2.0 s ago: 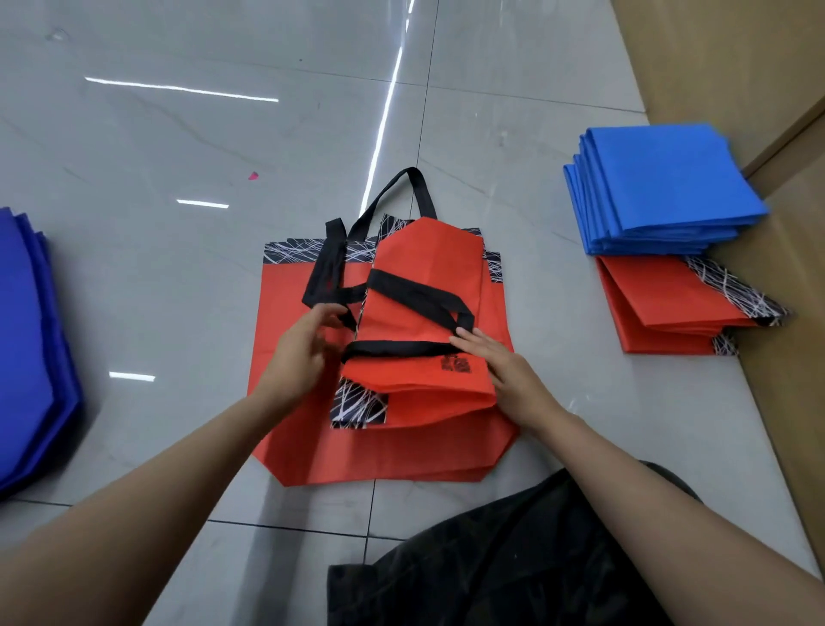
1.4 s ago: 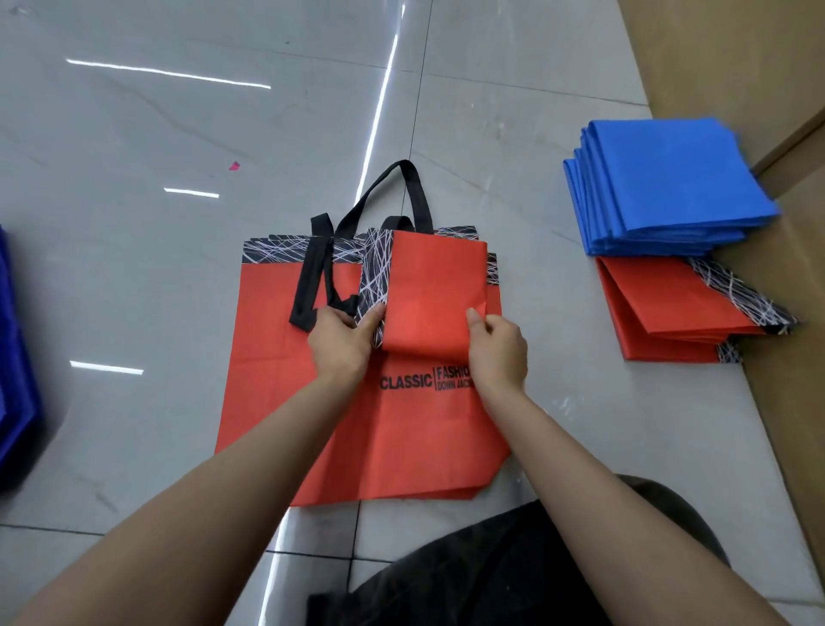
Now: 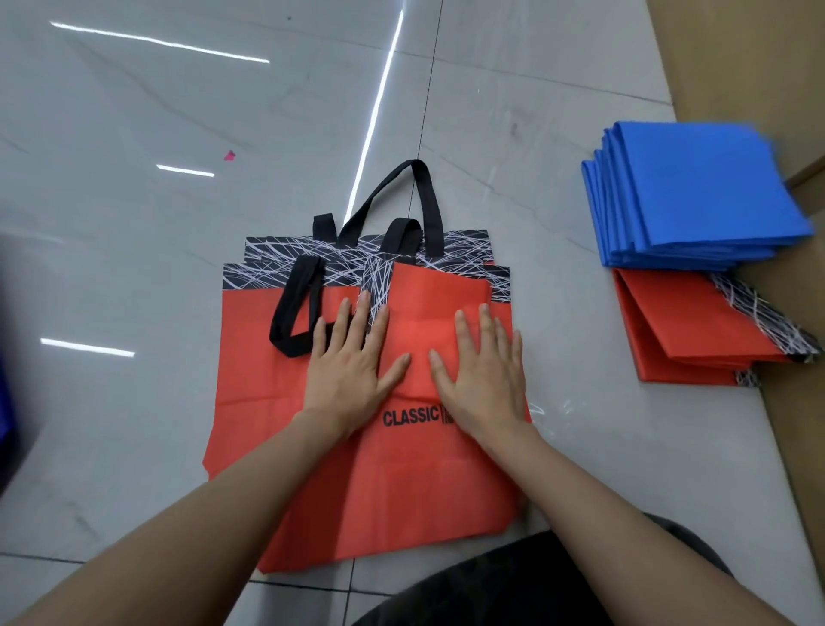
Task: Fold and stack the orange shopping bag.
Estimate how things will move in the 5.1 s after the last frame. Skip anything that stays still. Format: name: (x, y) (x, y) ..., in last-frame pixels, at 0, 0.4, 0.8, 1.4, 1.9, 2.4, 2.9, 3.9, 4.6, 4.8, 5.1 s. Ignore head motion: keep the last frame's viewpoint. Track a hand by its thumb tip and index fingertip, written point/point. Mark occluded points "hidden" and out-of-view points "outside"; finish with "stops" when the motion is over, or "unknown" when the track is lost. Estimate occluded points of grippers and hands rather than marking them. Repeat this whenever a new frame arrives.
orange shopping bag with black handles: (423, 329) (422, 330) (435, 339) (439, 372) (497, 343) (687, 341) (690, 327) (703, 305) stops
orange shopping bag with black handles: (361, 432) (361, 432) (361, 432) (361, 432) (361, 432) (361, 432) (361, 432) (361, 432) (361, 432) (361, 432) (346, 391)
left hand: (405, 355)/(379, 308) (406, 337)/(389, 317) (416, 358)/(389, 329) (385, 372)/(333, 351) (459, 313)/(433, 259) (644, 329)/(625, 290) (668, 387)/(678, 330) (486, 399)/(469, 360) (292, 551)/(315, 430) (299, 475)/(315, 416) (311, 441)/(316, 357)
right hand: (436, 348)/(463, 315) (431, 318)/(452, 276) (479, 327)/(511, 307) (504, 367)/(506, 359) (611, 326)/(586, 349) (742, 395)/(727, 398) (735, 378)/(718, 385) (555, 373)/(549, 352) (357, 449)/(356, 400) (352, 383)/(344, 346) (343, 242)/(342, 204)

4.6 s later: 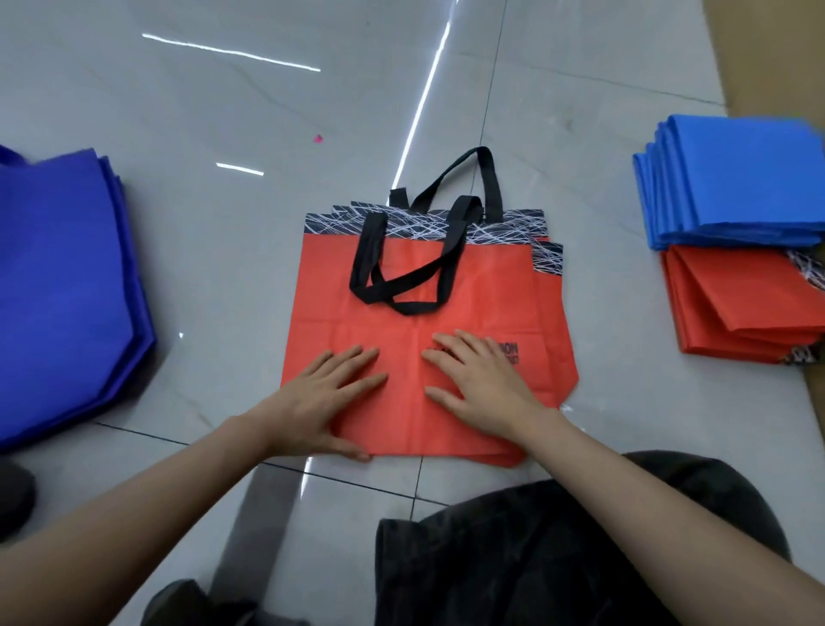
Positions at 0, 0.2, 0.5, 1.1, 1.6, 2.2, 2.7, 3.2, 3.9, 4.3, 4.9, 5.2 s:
orange shopping bag with black handles: (412, 342) (412, 342) (418, 339) (418, 339) (412, 326) (423, 295) (433, 311) (431, 315) (430, 351) (425, 353) (423, 353) (418, 355)
left hand: (371, 457)/(388, 368) (382, 393)/(388, 357) (387, 374)/(388, 310) (367, 412)/(377, 336) (334, 392)/(347, 386) (313, 311)/(316, 312) (337, 312)/(301, 318) (404, 314)/(395, 281) (381, 335)/(372, 317) (353, 327)/(348, 302) (347, 324)/(344, 301) (322, 347)/(330, 308)
right hand: (425, 385)/(422, 348) (420, 332)/(413, 302) (418, 212)/(419, 180) (444, 277)/(430, 271) (449, 393)/(442, 363) (543, 303)/(542, 308) (533, 310)/(557, 310) (413, 307)/(414, 273) (486, 302)/(507, 294) (381, 333)/(384, 305) (509, 307)/(519, 295) (490, 301)/(491, 294)

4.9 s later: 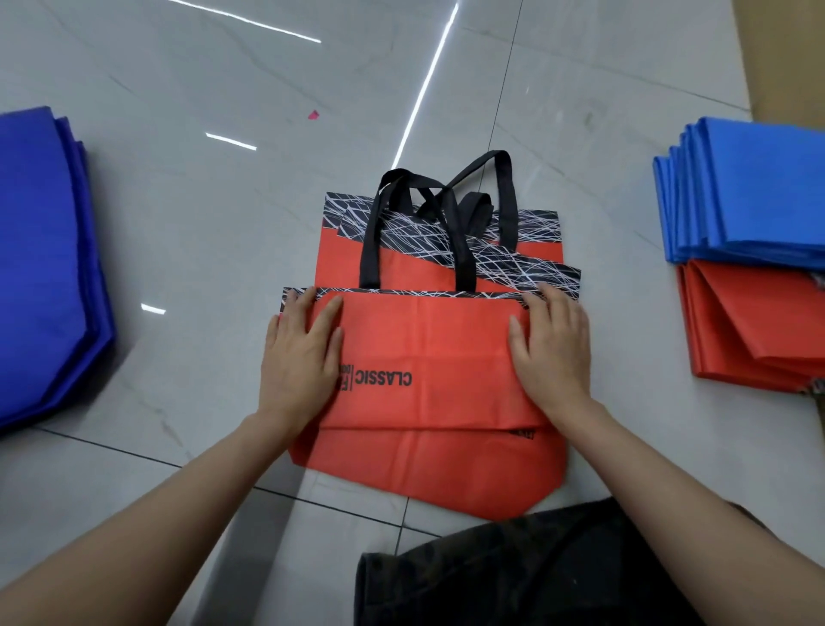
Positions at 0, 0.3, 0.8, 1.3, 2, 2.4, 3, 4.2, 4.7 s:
orange shopping bag with black handles: (419, 361) (413, 362) (412, 362) (419, 360) (411, 358) (404, 364) (394, 357) (422, 253) (416, 292)
left hand: (336, 327)/(334, 300) (308, 351)/(319, 307) (362, 353)/(328, 313) (335, 335)/(323, 301) (348, 345)/(323, 302) (288, 317)/(287, 315) (373, 304)/(356, 322) (369, 264)/(332, 302) (380, 299)/(345, 304)
right hand: (515, 317)/(526, 303) (494, 307)/(496, 300) (427, 254)/(462, 225) (434, 247)/(438, 227) (445, 314)/(427, 251) (458, 395)/(429, 375) (471, 396)/(417, 369) (473, 279)/(478, 320) (484, 312)/(493, 293)

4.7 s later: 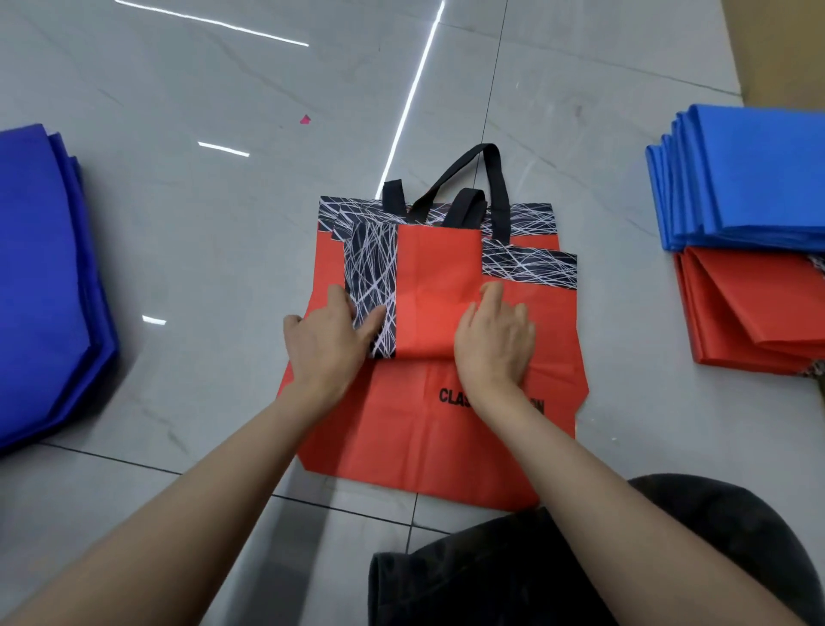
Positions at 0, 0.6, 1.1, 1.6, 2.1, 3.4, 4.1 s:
orange shopping bag with black handles: (415, 292) (418, 314) (417, 315) (404, 314) (406, 310) (741, 321) (815, 351)
left hand: (379, 300)/(345, 307) (396, 330)/(378, 290) (395, 336)/(373, 297) (387, 336)/(363, 299) (394, 329)/(366, 291) (678, 308)/(674, 286) (790, 310)/(776, 263)
right hand: (484, 308)/(491, 289) (405, 335)/(401, 296) (425, 341)/(426, 296) (395, 305)/(380, 272) (403, 286)/(404, 245) (762, 361)/(762, 352) (810, 379)/(820, 377)

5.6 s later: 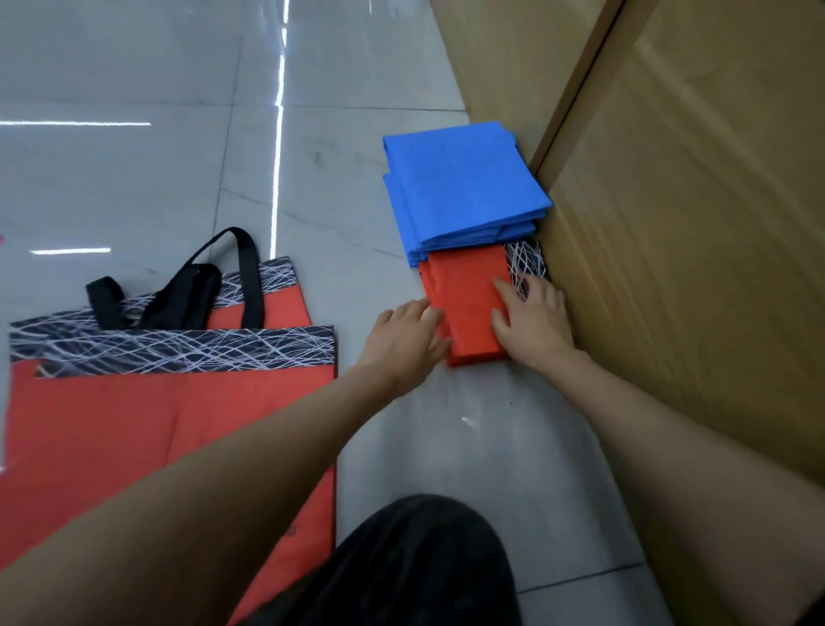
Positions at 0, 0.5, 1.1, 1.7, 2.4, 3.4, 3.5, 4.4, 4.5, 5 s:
orange shopping bag with black handles: (480, 303) (536, 254) stops
orange shopping bag with black handles: (174, 452) (174, 452) (174, 452) (136, 411) (163, 380) (189, 468) (190, 468) (193, 455) (187, 461) (183, 464)
left hand: (448, 332)/(442, 300) (141, 562)/(162, 478) (36, 623)/(84, 481) outside outside (110, 482)/(114, 441) (109, 483)/(113, 439) (61, 509)/(71, 458) (57, 516)/(73, 463) (47, 505)/(66, 455)
right hand: (496, 305)/(501, 274) (260, 440)/(243, 418) (161, 599)/(193, 512) (172, 558)/(191, 473) (270, 361)/(294, 387) (138, 472)/(146, 430) (168, 464)/(171, 422) (175, 349)/(182, 339) (165, 348)/(165, 333) (208, 481)/(176, 467)

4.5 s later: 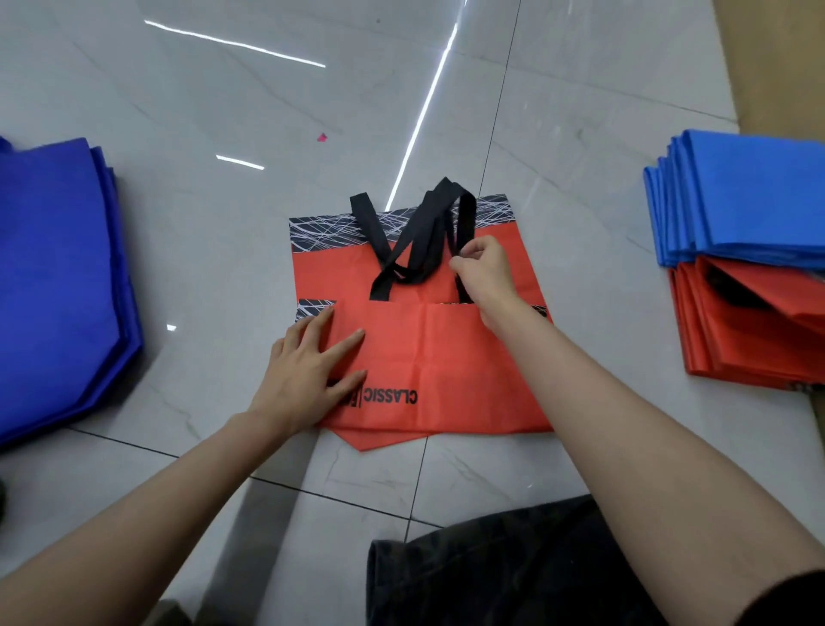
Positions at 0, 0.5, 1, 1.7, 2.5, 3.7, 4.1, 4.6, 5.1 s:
orange shopping bag with black handles: (420, 367) (423, 368) (421, 367) (389, 372) (419, 295) (413, 312) (411, 309) (427, 361) (505, 326)
left hand: (362, 370)/(357, 334) (345, 359)/(358, 326) (420, 308)/(401, 292) (362, 337)/(350, 340) (368, 311)/(328, 346) (406, 308)/(400, 281) (410, 311)/(402, 281) (401, 312)/(380, 301) (526, 294)/(509, 252)
right hand: (449, 267)/(458, 254) (482, 389)/(449, 367) (468, 412)/(439, 382) (446, 421)/(436, 361) (455, 326)/(469, 360) (417, 308)/(419, 284) (422, 280)/(429, 244) (444, 312)/(468, 288) (562, 317)/(563, 332)

